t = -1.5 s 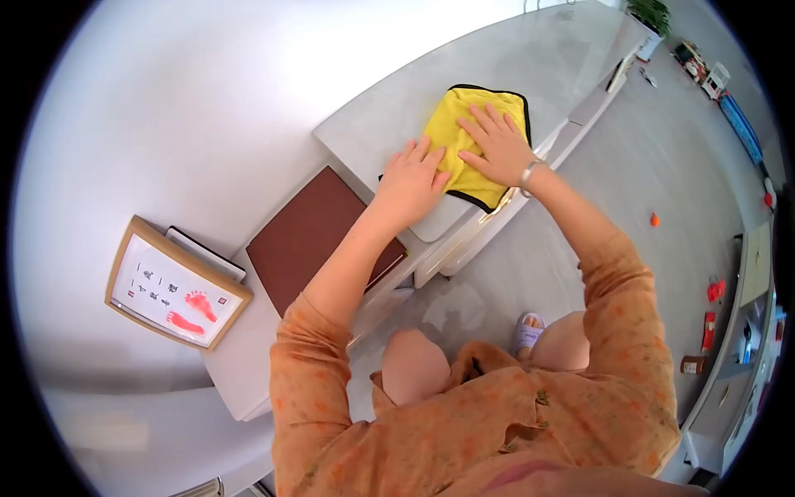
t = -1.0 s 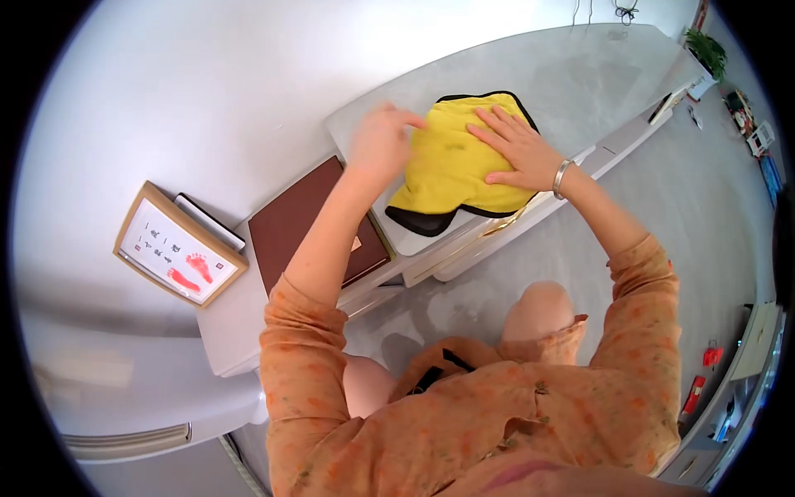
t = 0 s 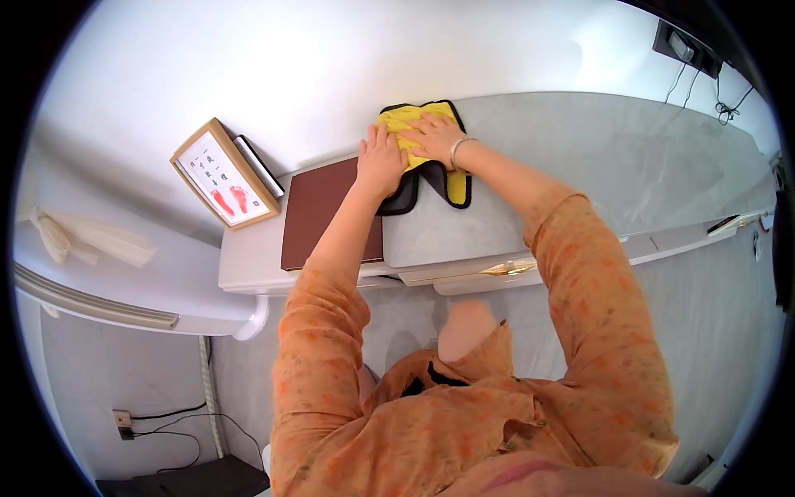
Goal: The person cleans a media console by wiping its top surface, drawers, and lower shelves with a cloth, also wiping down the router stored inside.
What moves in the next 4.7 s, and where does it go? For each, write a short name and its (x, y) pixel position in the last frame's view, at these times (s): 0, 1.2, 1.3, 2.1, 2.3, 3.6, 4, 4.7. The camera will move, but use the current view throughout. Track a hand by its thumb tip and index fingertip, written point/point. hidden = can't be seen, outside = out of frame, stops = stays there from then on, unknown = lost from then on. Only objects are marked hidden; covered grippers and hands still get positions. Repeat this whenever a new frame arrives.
yellow cloth with black trim: (422, 149) (590, 186) (602, 175) (575, 186) (574, 183) (608, 180) (632, 187) (627, 134)
left hand: (407, 153)/(393, 133) (574, 178)/(585, 147) (594, 164)/(601, 137) (545, 193)/(572, 154) (541, 192)/(566, 153) (581, 196)/(602, 160) (611, 201)/(624, 168) (622, 129)/(621, 113)
right hand: (408, 157)/(401, 134) (589, 182)/(595, 154) (601, 168)/(608, 146) (560, 191)/(573, 161) (562, 188)/(575, 158) (599, 186)/(611, 163) (621, 190)/(633, 172) (617, 131)/(623, 117)

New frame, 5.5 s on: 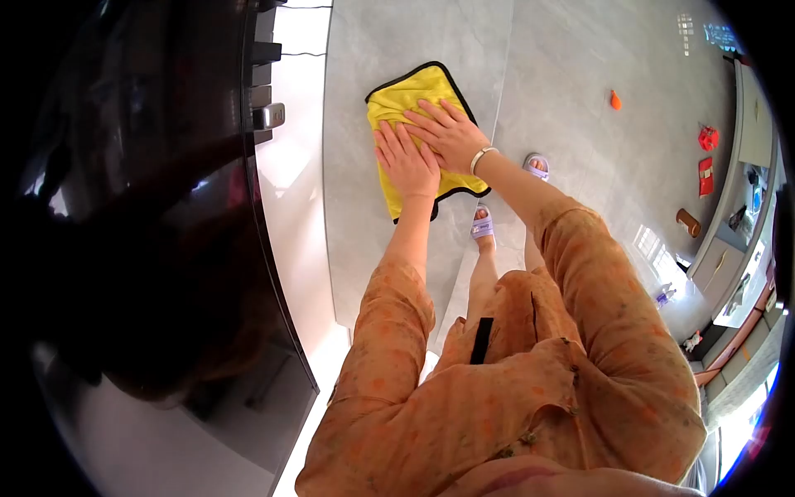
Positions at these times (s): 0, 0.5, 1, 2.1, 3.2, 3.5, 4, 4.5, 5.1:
yellow cloth with black trim: (420, 139) (430, 189) (411, 98) (428, 115) outside (396, 35) outside (438, 42) outside
left hand: (424, 142)/(396, 124) (438, 200)/(412, 179) (403, 103)/(383, 81) (431, 121)/(404, 99) unknown
right hand: (425, 154)/(405, 124) (441, 207)/(422, 180) (409, 112)/(391, 81) (431, 129)/(414, 100) (447, 4)/outside (397, 47)/(378, 24) (390, 8)/outside (448, 59)/(426, 33) outside

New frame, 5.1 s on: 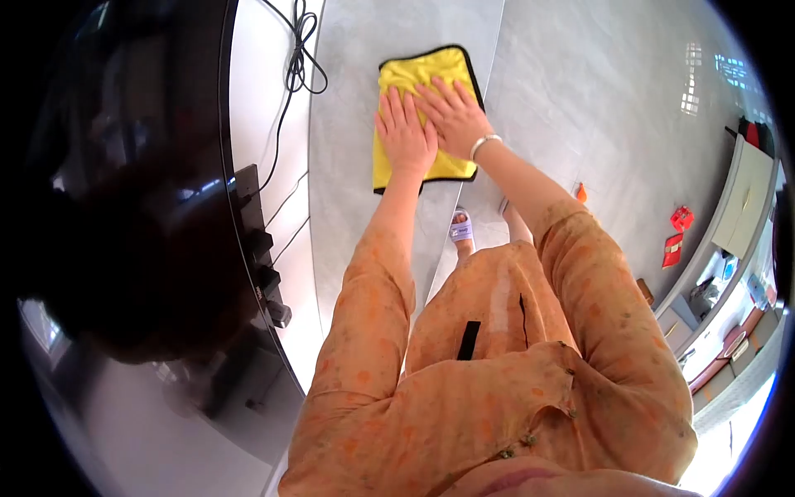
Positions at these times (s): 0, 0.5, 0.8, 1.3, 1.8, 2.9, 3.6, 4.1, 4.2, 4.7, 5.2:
yellow cloth with black trim: (426, 118) (400, 203) (390, 221) (363, 158) (377, 68) (443, 22) (386, 28) (374, 73) (371, 71) outside (439, 62)
left hand: (429, 121)/(406, 95) (405, 219)/(378, 201) (385, 231)/(360, 216) (356, 161)/(325, 159) (383, 74)/(346, 64) (454, 43)/(416, 17) (389, 40)/(349, 30) (379, 87)/(340, 82) (374, 82)/(335, 81) outside (455, 83)/(410, 60)
right hand: (431, 130)/(418, 100) (409, 223)/(387, 202) (369, 220)/(355, 210) (357, 143)/(335, 125) (364, 54)/(353, 29) (438, 14)/outside (387, 35)/(361, 22) (363, 76)/(339, 67) (362, 72)/(337, 64) outside (438, 60)/(410, 47)

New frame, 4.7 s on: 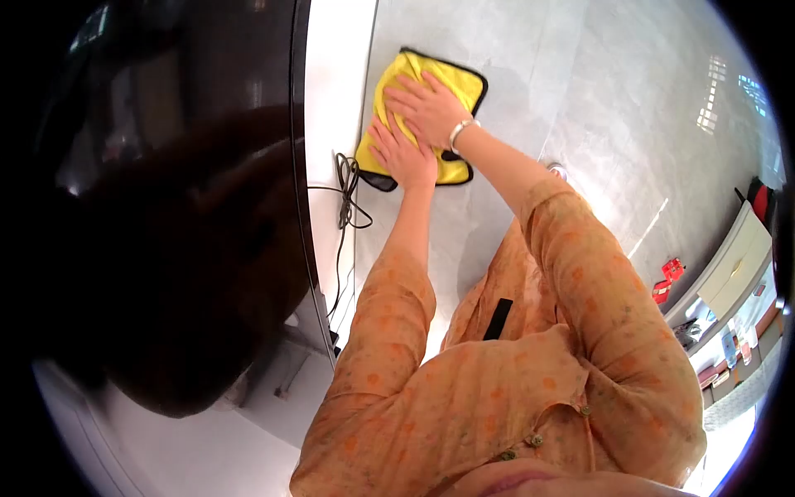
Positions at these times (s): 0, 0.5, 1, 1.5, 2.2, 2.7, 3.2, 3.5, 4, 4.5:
yellow cloth with black trim: (420, 121) (465, 213) (507, 73) (483, 147) (432, 99) (434, 3) (486, 62) (511, 45) (511, 32) (505, 94)
left hand: (417, 131)/(385, 114) (479, 226)/(444, 206) (525, 77)/(489, 45) (500, 157)/(463, 138) (441, 100)/(399, 85) outside (503, 59)/(466, 28) (531, 34)/(501, 1) (541, 26)/outside (538, 109)/(518, 70)
right hand: (408, 122)/(391, 101) (468, 216)/(445, 201) (516, 60)/(492, 35) (485, 146)/(457, 128) (431, 84)/(407, 71) outside (493, 39)/(468, 11) (522, 18)/outside (536, 5)/outside (538, 89)/(526, 54)

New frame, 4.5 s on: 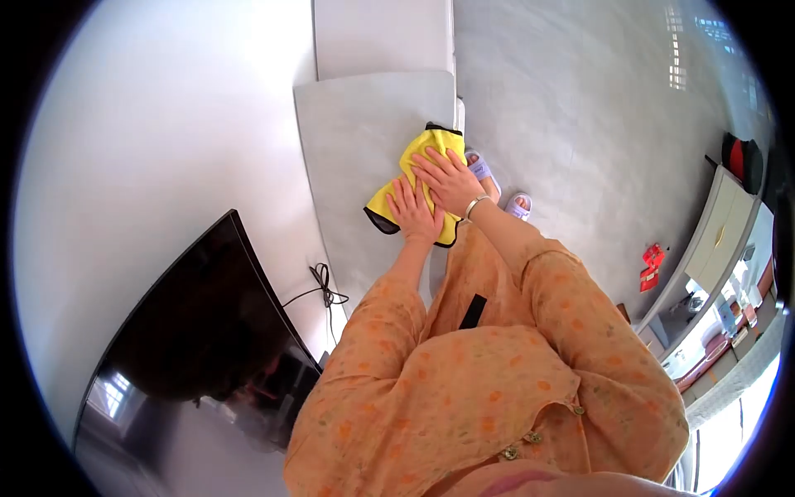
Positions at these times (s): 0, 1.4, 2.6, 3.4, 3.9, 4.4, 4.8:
yellow cloth with black trim: (422, 184) (421, 118) outside outside stops
left hand: (440, 203)/(416, 178) (426, 121)/(387, 117) outside outside outside/(608, 17) outside outside
right hand: (432, 193)/(415, 167) (408, 115)/(383, 108) outside outside unknown

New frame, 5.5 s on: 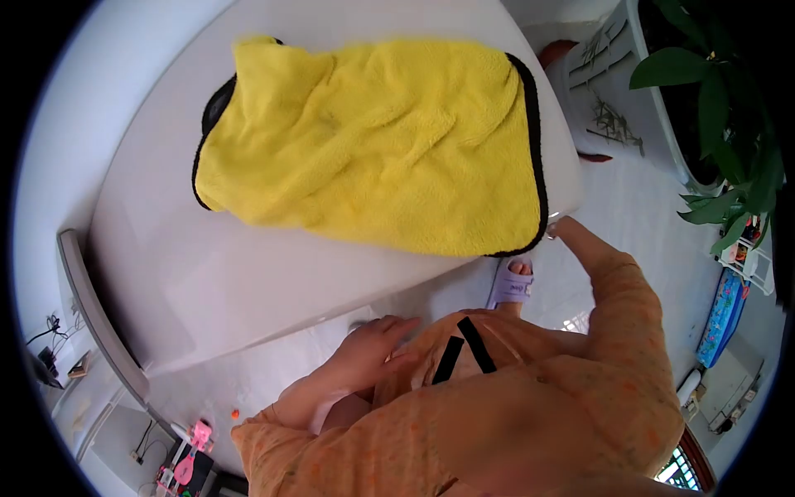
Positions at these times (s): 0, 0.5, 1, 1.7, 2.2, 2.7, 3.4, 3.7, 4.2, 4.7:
yellow cloth with black trim: (375, 143) (375, 143) (375, 143) (435, 128) (437, 61) (484, 118) (476, 91) (457, 56) (480, 19) (502, 71)
clear plastic bag: (546, 208) (573, 191) (550, 200) stops
left hand: (411, 358)/(416, 320) (434, 347)/(442, 302) (463, 364)/(478, 359) (475, 157)/(479, 68) (478, 10)/outside (543, 143)/(570, 84) (561, 42)/(542, 2) outside (553, 48)/(538, 19) (537, 44)/(524, 15)
right hand: (507, 227)/(499, 202) (591, 206)/(592, 198) (589, 171)/(589, 162) (559, 185)/(577, 178) (498, 120)/(510, 37) (559, 219)/(580, 134) (566, 84)/(536, 39) (507, 16)/outside (473, 15)/outside (525, 40)/(505, 6)

